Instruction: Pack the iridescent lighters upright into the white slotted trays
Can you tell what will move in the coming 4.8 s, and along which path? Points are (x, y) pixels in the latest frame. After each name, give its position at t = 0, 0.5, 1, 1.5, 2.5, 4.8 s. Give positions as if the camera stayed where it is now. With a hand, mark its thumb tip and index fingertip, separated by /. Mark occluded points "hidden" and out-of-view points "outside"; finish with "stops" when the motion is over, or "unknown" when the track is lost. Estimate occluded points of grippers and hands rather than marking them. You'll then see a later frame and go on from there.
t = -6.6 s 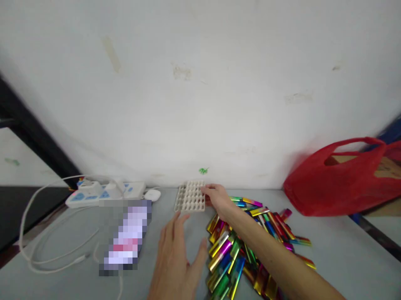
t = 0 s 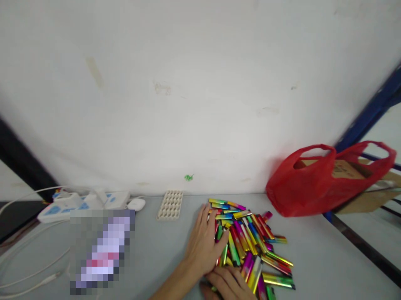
white slotted tray: (170, 205) (170, 205) (170, 205) (170, 205) (172, 204) (181, 267)
left hand: (223, 229)/(219, 211) (224, 226)/(219, 208) (230, 219)/(226, 205) (228, 216)/(226, 203) (177, 212)/(169, 199) (184, 259)/(178, 233)

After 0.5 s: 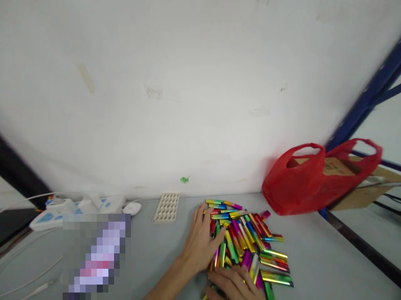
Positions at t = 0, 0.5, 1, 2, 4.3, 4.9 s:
white slotted tray: (167, 208) (167, 208) (167, 208) (169, 207) (178, 271) (174, 283)
left hand: (220, 227)/(215, 210) (227, 220)/(223, 206) (225, 218)/(223, 204) (173, 216)/(165, 203) (181, 263)/(174, 237) (187, 266)/(182, 250)

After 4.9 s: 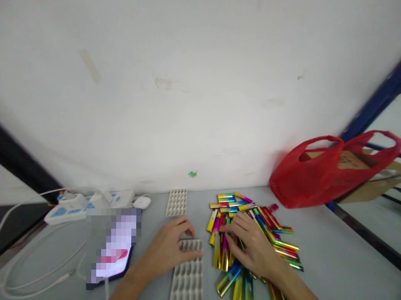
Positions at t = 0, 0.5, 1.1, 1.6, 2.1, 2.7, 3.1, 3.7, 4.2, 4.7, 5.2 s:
white slotted tray: (188, 272) (188, 267) (189, 266) (191, 274) (192, 275) (191, 276) (193, 279) stops
blue and gold lighter: (229, 279) (229, 279) (230, 286) (236, 237) (231, 234) (221, 246) (213, 251) (212, 250) (213, 249) (230, 232) (222, 231)
left hand: (199, 256)/(193, 241) (197, 257)/(204, 233) (199, 253)/(202, 222) (205, 268)/(209, 228) (207, 273)/(211, 232) (209, 270)/(209, 246) (209, 271)/(210, 252) (210, 272)/(212, 251) (212, 264)/(214, 237) (211, 265)/(214, 247) (205, 261)/(208, 248)
right hand: (229, 236)/(223, 237) (231, 240)/(225, 234) outside/(223, 286) (228, 238)/(232, 246) (223, 236)/(226, 235) (216, 248)/(216, 253) (207, 257)/(210, 257) (204, 257)/(207, 252) (206, 257)/(209, 253) (222, 234)/(219, 247) (220, 213)/(227, 243)

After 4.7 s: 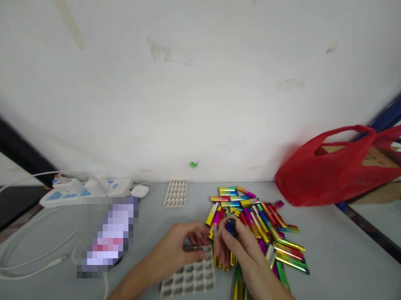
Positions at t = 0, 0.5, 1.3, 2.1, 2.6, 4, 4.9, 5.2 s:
white slotted tray: (189, 273) (187, 275) (186, 276) (185, 277) (188, 277) (201, 278) stops
blue and gold lighter: (230, 228) (221, 228) (221, 236) (221, 236) (220, 237) (194, 244) (188, 247) (188, 247)
left hand: (208, 260)/(212, 242) (201, 255)/(205, 242) (199, 255)/(202, 247) (194, 257)/(201, 247) (194, 257)/(199, 248) (200, 235)/(197, 239) (186, 259)/(196, 242) (186, 285)/(195, 243)
right hand: (222, 230)/(217, 243) (221, 207)/(226, 240) (220, 218)/(224, 251) (220, 221)/(225, 252) (220, 218)/(224, 253) (188, 254)/(185, 243) (218, 247)/(215, 227) (216, 258)/(217, 231)

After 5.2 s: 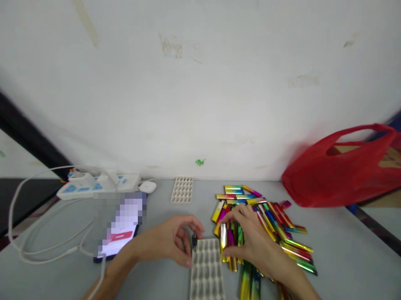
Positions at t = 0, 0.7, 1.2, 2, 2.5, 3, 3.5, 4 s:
silver and gold lighter: (224, 240) (234, 224) (238, 224) (217, 246) (215, 247) (217, 247) (216, 248) (222, 239)
left hand: (193, 277)/(202, 238) (201, 264)/(200, 236) (202, 263)/(201, 237) (201, 268)/(203, 240) (201, 271)/(204, 239) (200, 270)/(204, 238) (200, 271)/(205, 239) (203, 270)/(204, 239)
right hand: (222, 254)/(223, 228) (227, 214)/(226, 228) (242, 208)/(239, 241) (213, 232)/(218, 263) (211, 233)/(215, 265) (214, 228)/(221, 265) (212, 231)/(215, 265) (225, 221)/(215, 253)

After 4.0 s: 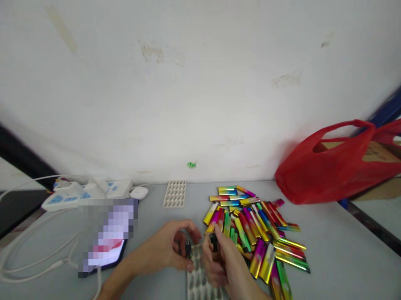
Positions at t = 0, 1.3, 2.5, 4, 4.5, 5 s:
silver and gold lighter: (214, 243) (194, 246) stops
magenta and gold lighter: hidden hidden (220, 259) (213, 246) (212, 249) (215, 248)
left hand: (196, 277)/(198, 244) (196, 273)/(198, 244) (196, 262)/(198, 243) (195, 271)/(190, 242) (194, 292)/(202, 242) (193, 283)/(205, 236)
right hand: (216, 224)/(208, 258) (211, 243)/(203, 226) (222, 294)/(215, 243) (210, 257)/(209, 260) (210, 262)/(204, 265) unknown

